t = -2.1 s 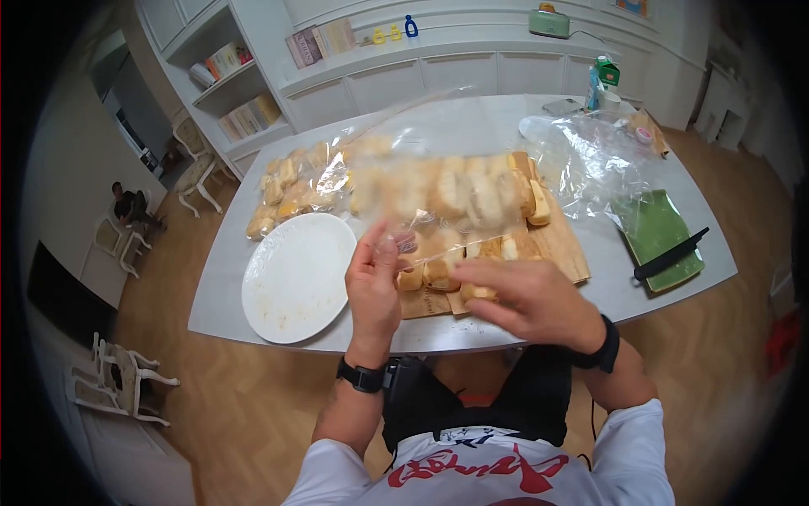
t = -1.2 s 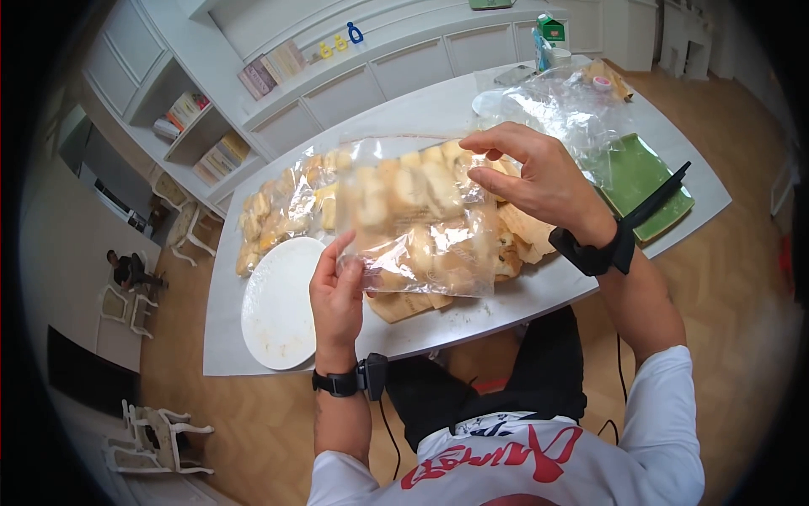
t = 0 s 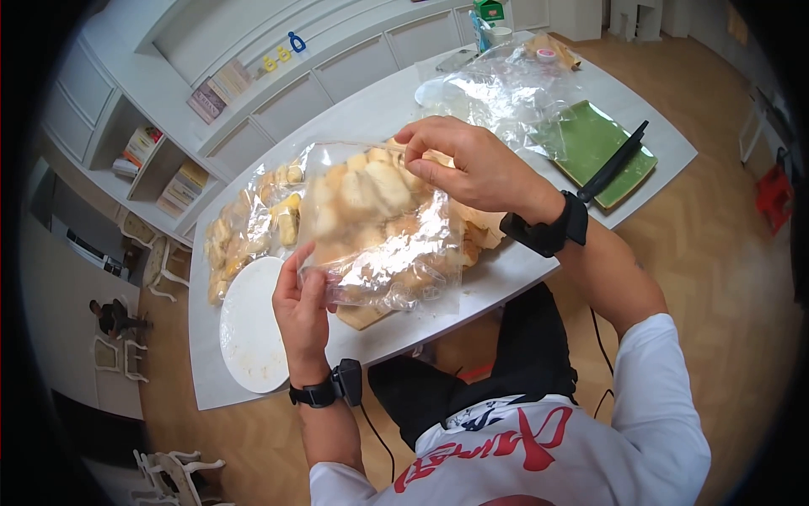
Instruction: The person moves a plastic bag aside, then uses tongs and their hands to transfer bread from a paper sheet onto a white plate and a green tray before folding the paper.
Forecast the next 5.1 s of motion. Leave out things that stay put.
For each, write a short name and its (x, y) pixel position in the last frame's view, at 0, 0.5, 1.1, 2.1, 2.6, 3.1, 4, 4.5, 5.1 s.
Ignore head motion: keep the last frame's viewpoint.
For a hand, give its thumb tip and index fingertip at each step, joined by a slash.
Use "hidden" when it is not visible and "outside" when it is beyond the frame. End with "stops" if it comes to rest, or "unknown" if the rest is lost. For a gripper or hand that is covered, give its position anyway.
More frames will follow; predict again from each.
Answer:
bunch of clear plastic bags: (382, 225) (349, 208) (331, 215) (328, 209) (321, 215) (305, 206) (339, 163) (350, 153) (375, 136)
left hand: (316, 271)/(309, 245) (291, 266)/(288, 243) (281, 271)/(291, 265) (288, 259)/(298, 254) (284, 266)/(293, 260) (274, 260)/(282, 250) (294, 213)/(290, 194) (300, 208)/(304, 191) (316, 191)/(328, 179)
right hand: (414, 168)/(416, 158) (416, 148)/(437, 102) (486, 122)/(494, 88) (525, 115)/(534, 119) (535, 120)/(540, 118) (520, 64)/(517, 68) (551, 77)/(567, 71) (565, 93)/(566, 93) (464, 140)/(458, 133)

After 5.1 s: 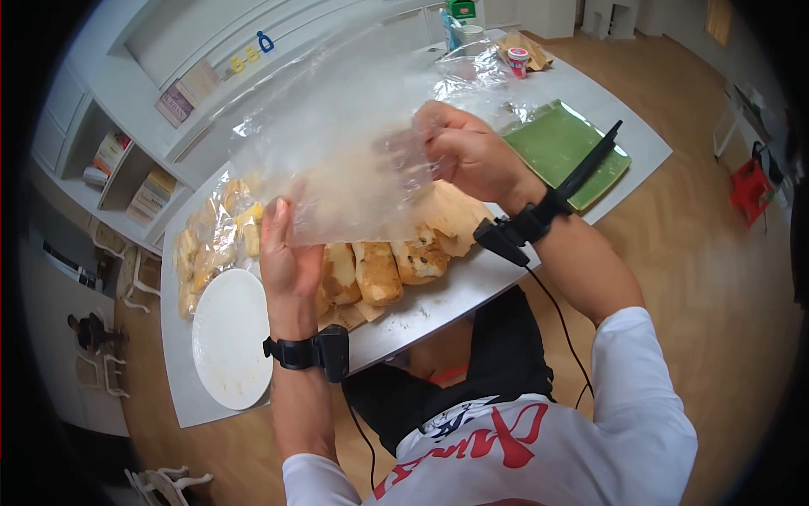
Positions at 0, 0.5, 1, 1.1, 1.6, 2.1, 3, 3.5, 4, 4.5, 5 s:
bunch of clear plastic bags: (335, 145) (313, 148) (317, 163) (316, 165) (319, 170) (259, 173) (300, 141) (297, 144) (264, 167) (253, 151) (318, 156)
left hand: (276, 205)/(289, 191) (277, 209)/(291, 189) (275, 221)/(269, 211) (280, 222)/(262, 206) (291, 222)/(291, 209) (246, 227)/(247, 215) (270, 202)/(284, 186) (263, 217)/(277, 193) (241, 225)/(251, 203) (245, 209)/(255, 189) (268, 208)/(285, 180)
right hand: (430, 147)/(424, 141) (396, 152)/(391, 144) (400, 124)/(369, 134) (373, 163)/(374, 142) (402, 162)/(382, 147) (463, 148)/(455, 132) (446, 116)/(457, 104) (407, 137)/(405, 124) (491, 134)/(490, 146) (481, 132)/(482, 129) (474, 191)/(467, 188)

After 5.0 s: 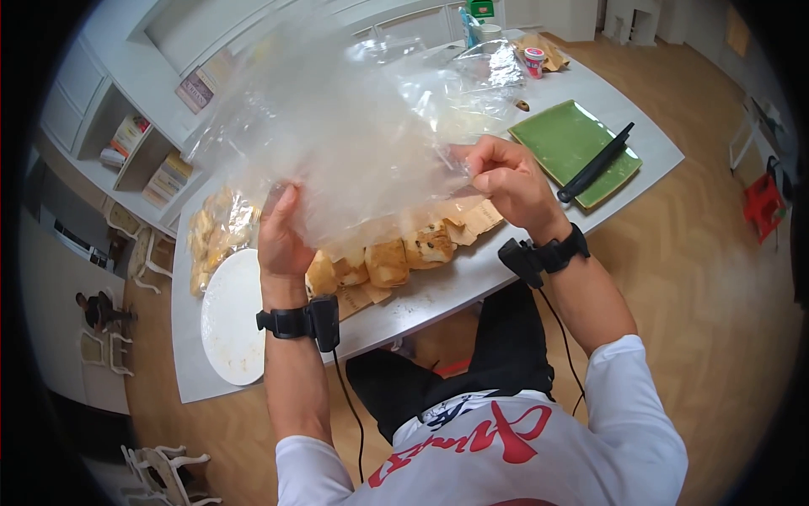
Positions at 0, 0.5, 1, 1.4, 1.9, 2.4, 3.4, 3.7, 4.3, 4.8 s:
bunch of clear plastic bags: (335, 139) (354, 159) (352, 151) (326, 139) (283, 140) (280, 144) (304, 135) (342, 137) (275, 145) (267, 147)
left hand: (286, 187)/(303, 161) (311, 200)/(315, 180) (311, 185)/(267, 149) (302, 189)/(307, 177) (256, 182)/(265, 172) (252, 189)/(260, 175) (270, 186)/(275, 168) (295, 178)/(304, 160) (248, 193)/(259, 177) (247, 194)/(255, 177)
right hand: (478, 178)/(472, 175) (448, 171)/(439, 167) (406, 152)/(387, 128) (387, 127)/(372, 121) (496, 77)/(497, 68) (521, 79)/(524, 72) (491, 9)/(485, 1) (433, 35)/(425, 27) (491, 79)/(492, 74) (510, 109)/(514, 114)

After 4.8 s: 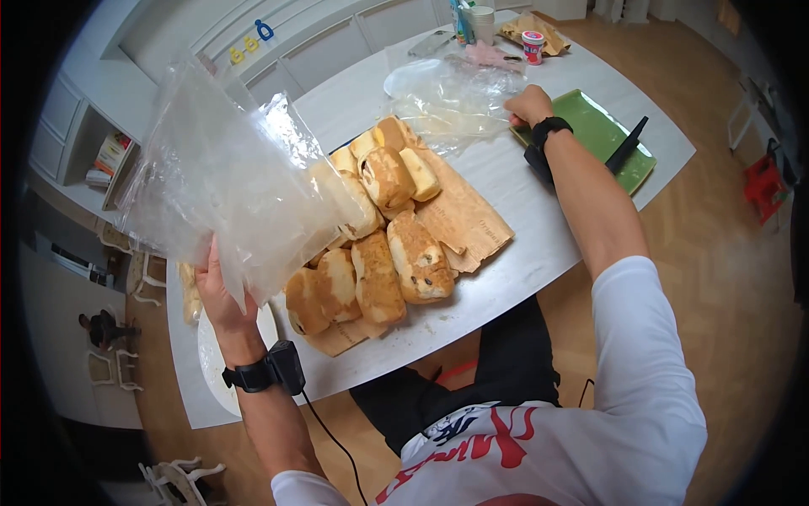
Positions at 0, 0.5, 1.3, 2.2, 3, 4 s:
bunch of clear plastic bags: (227, 183) (237, 181) (239, 190) (302, 168) (290, 175) (455, 83)
left hand: (213, 243)/(219, 221) (220, 239)/(229, 219) (222, 239)/(227, 215) (274, 224)/(258, 188) (271, 220)/(280, 223) (214, 291)/(201, 267)
right hand: (510, 103)/(514, 108) (506, 97)/(507, 80) (471, 107)/(466, 103) (352, 162)/(342, 143) (348, 136)/(351, 126) (497, 74)/(499, 71)

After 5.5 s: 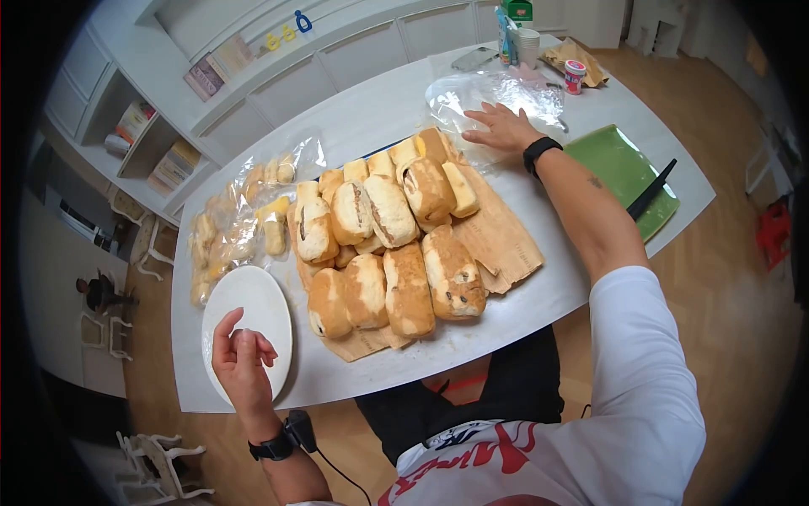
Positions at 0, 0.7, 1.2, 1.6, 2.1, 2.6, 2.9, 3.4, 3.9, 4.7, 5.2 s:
black tongs: (647, 196) (647, 196) (647, 196) (647, 196) (647, 196) (635, 202) (644, 186) (609, 161) (592, 166) (515, 159) (594, 184)
left hand: (245, 329)/(241, 309) (234, 375)/(231, 358) (269, 387)/(266, 374) (284, 386)/(284, 376) (287, 384)/(293, 387) (288, 382)/(287, 374) stops
right hand: (465, 139)/(469, 113) (653, 187)/(660, 175) (650, 216)/(652, 199) (652, 221)/(652, 206) (649, 220)/(646, 208) (627, 227)/(614, 209) (634, 204)/(632, 183) (611, 140)/(617, 124) (567, 148)/(571, 130) (497, 161)/(490, 154) (600, 177)/(589, 178)

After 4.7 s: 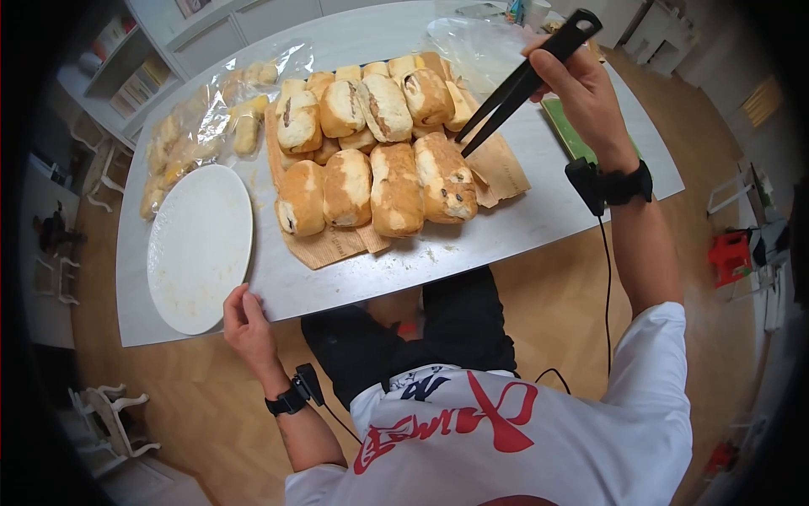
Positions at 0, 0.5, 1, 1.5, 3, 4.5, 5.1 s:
black tongs: (528, 78) (587, 128) (548, 130) (539, 117) (521, 114) (214, 155) (188, 195)
golden-brown bread roll: (427, 97) (427, 97) (427, 97) (427, 97) (433, 93) (160, 193) (161, 224)
right hand: (535, 56)/(523, 55) (603, 112)/(590, 113) (580, 126)/(561, 128) (565, 108)/(543, 119) (545, 110)/(530, 116) (204, 144)/(208, 158) (180, 191)/(187, 196)

